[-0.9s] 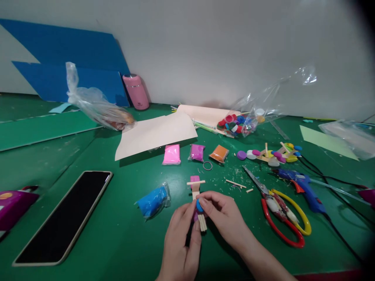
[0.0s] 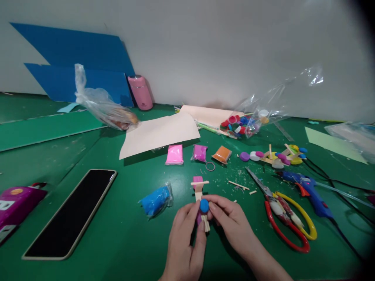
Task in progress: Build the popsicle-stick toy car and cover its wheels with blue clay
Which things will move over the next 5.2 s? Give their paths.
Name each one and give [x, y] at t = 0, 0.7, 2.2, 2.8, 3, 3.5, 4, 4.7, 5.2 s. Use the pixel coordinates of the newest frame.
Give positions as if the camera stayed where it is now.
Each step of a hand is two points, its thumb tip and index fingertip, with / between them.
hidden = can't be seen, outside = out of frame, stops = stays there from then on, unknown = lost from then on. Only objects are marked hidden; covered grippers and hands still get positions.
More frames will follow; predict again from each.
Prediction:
left hand: [202, 225]/[206, 203] [200, 214]/[209, 205] [200, 209]/[206, 216] [205, 212]/[210, 207] [206, 209]/[210, 206] [205, 208]/[210, 206] [204, 207]/[209, 209] [207, 215]/[210, 208] [205, 212]/[208, 214]
right hand: [209, 202]/[201, 200] [208, 211]/[202, 196] [206, 210]/[195, 200] [212, 202]/[203, 198] [209, 206]/[200, 202] [208, 202]/[200, 200] [208, 203]/[199, 199] [214, 200]/[204, 195] [216, 204]/[207, 197]

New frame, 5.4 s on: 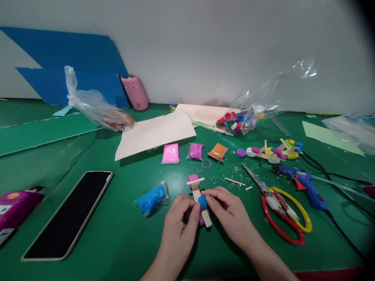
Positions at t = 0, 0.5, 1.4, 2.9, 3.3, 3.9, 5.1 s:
left hand: [200, 206]/[202, 218] [201, 205]/[202, 218] [201, 214]/[203, 202] [199, 219]/[201, 199] [198, 220]/[200, 201] [200, 213]/[201, 196] [199, 203]/[204, 197]
right hand: [208, 199]/[200, 195] [208, 199]/[199, 193] [208, 210]/[202, 192] [202, 211]/[194, 197] [202, 212]/[194, 195] [208, 205]/[198, 195] [203, 200]/[194, 197]

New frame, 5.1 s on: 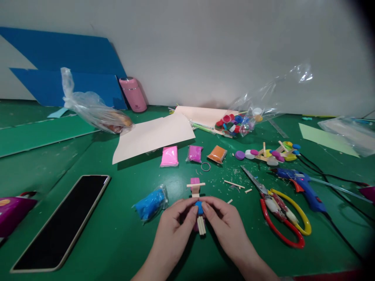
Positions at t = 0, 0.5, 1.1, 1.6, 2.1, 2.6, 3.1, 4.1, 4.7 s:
left hand: [199, 207]/[204, 201] [200, 207]/[206, 201] [198, 207]/[205, 199] [195, 205]/[200, 195] [200, 214]/[201, 198] [202, 215]/[206, 204] [200, 224]/[202, 206] [201, 225]/[198, 202] [202, 216]/[202, 199]
right hand: [203, 204]/[194, 201] [200, 204]/[195, 203] [204, 202]/[195, 202] [205, 202]/[197, 200] [206, 204]/[199, 198] [207, 207]/[199, 201] [208, 210]/[199, 199] [208, 210]/[201, 196] [213, 220]/[204, 205]

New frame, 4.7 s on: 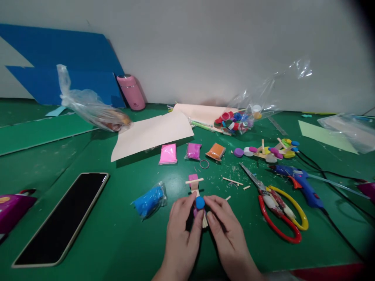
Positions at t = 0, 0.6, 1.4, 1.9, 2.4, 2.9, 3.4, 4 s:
left hand: [200, 212]/[200, 196] [200, 211]/[204, 198] [201, 227]/[196, 200] [203, 232]/[195, 200] [206, 233]/[195, 200] [196, 216]/[196, 193] [199, 200]/[205, 194] [203, 198]/[207, 201]
right hand: [211, 216]/[202, 201] [207, 220]/[200, 200] [209, 227]/[204, 200] [207, 226]/[204, 200] [211, 216]/[207, 196] [207, 217]/[207, 194] [206, 215]/[203, 197] [205, 212]/[201, 207]

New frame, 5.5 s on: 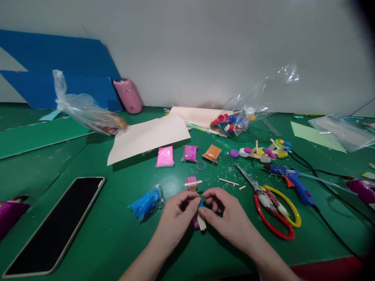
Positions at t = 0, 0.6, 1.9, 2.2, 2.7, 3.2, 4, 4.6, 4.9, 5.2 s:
left hand: [201, 199]/[204, 201] [203, 200]/[204, 202] [203, 200]/[203, 205] [203, 200]/[205, 204] [204, 200]/[204, 204] [194, 210]/[199, 203] [198, 215]/[199, 200] stops
right hand: [202, 210]/[202, 202] [225, 200]/[220, 197] [224, 193]/[221, 189] [224, 192]/[221, 188] [220, 195]/[216, 191] [208, 210]/[198, 200] [207, 204]/[198, 198] [209, 224]/[201, 202] [207, 228]/[201, 203] [208, 226]/[200, 204]

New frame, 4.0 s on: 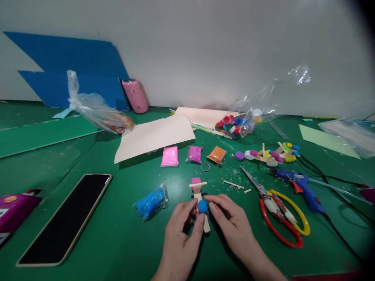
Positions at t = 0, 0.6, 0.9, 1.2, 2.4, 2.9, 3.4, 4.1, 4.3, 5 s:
left hand: [203, 217]/[204, 201] [202, 217]/[207, 205] [202, 217]/[206, 205] [202, 217]/[206, 206] [200, 219]/[199, 204] [204, 232]/[200, 205] [205, 231]/[200, 204] [206, 238]/[201, 208] stops
right hand: [212, 206]/[203, 199] [213, 226]/[206, 204] [211, 230]/[206, 204] [212, 229]/[205, 205] [218, 211]/[207, 198] [211, 221]/[203, 203] [212, 219]/[203, 203] [214, 227]/[204, 208] stops

